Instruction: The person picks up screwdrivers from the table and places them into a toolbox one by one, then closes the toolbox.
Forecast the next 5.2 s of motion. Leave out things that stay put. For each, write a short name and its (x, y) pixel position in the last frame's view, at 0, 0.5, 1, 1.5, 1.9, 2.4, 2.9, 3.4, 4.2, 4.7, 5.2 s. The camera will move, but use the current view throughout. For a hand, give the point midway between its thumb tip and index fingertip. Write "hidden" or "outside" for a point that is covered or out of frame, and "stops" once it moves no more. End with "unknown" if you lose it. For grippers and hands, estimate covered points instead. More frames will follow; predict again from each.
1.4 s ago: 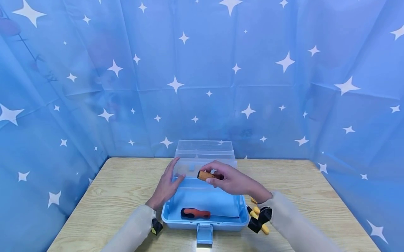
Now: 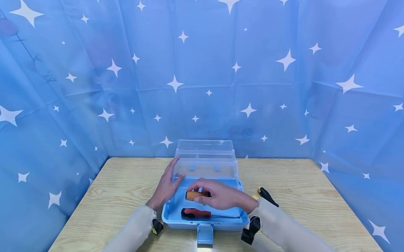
orange-handled screwdriver: (196, 196) (194, 202) (191, 205) (190, 206) (190, 208) (190, 211) (191, 212) (191, 213) (191, 214) (188, 218) (188, 219)
right hand: (195, 195) (193, 202) (191, 205) (189, 205) (190, 208) (191, 212) (191, 213) stops

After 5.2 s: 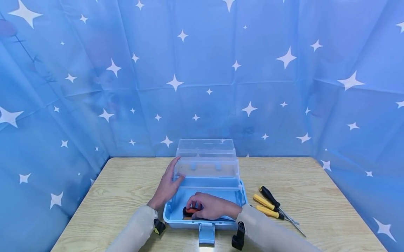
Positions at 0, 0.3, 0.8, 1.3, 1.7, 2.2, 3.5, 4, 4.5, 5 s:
right hand: (194, 214) (194, 214) (195, 214) (199, 214) (203, 210) (209, 202) (235, 183) (247, 180) (255, 177) (262, 177)

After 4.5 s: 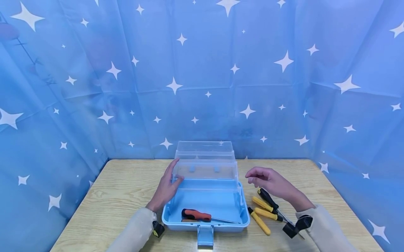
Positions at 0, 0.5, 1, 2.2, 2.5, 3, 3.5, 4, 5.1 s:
right hand: (254, 179) (260, 178) (265, 179) (268, 182) (267, 184) (265, 187) stops

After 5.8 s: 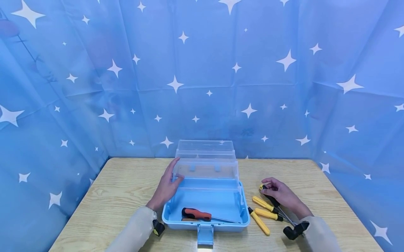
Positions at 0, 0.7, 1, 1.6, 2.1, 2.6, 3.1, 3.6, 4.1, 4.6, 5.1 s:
black-handled screwdriver with yellow cap: (271, 198) (272, 196) (272, 196) (272, 193) (271, 191) (271, 188) (272, 183) (271, 179) (268, 177) (264, 174) (260, 172)
right hand: (266, 187) (267, 184) (267, 183) (267, 180) (267, 178) (267, 174) (268, 168) (268, 166) (267, 163) (262, 161) (257, 161)

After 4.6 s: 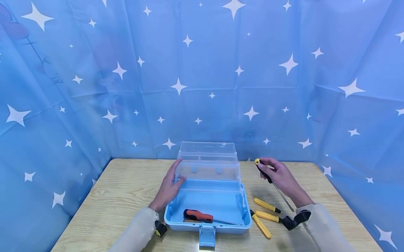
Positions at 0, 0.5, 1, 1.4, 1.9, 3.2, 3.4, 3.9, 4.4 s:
black-handled screwdriver with yellow cap: (266, 176) (262, 174) (258, 174) (254, 174) (250, 174) (234, 175) (232, 175) (226, 179) (217, 185)
right hand: (264, 163) (259, 163) (254, 163) (251, 164) (246, 165) (227, 174) (224, 176) (218, 180) (209, 187)

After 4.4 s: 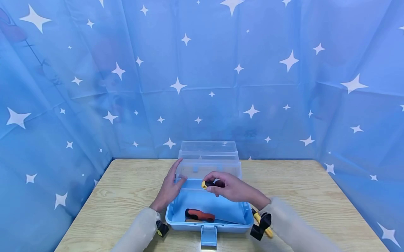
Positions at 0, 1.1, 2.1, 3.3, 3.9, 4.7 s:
black-handled screwdriver with yellow cap: (217, 185) (201, 195) (196, 202) (197, 210) (197, 211) (195, 214)
right hand: (210, 187) (194, 197) (189, 205) (191, 213) (191, 214) (192, 216)

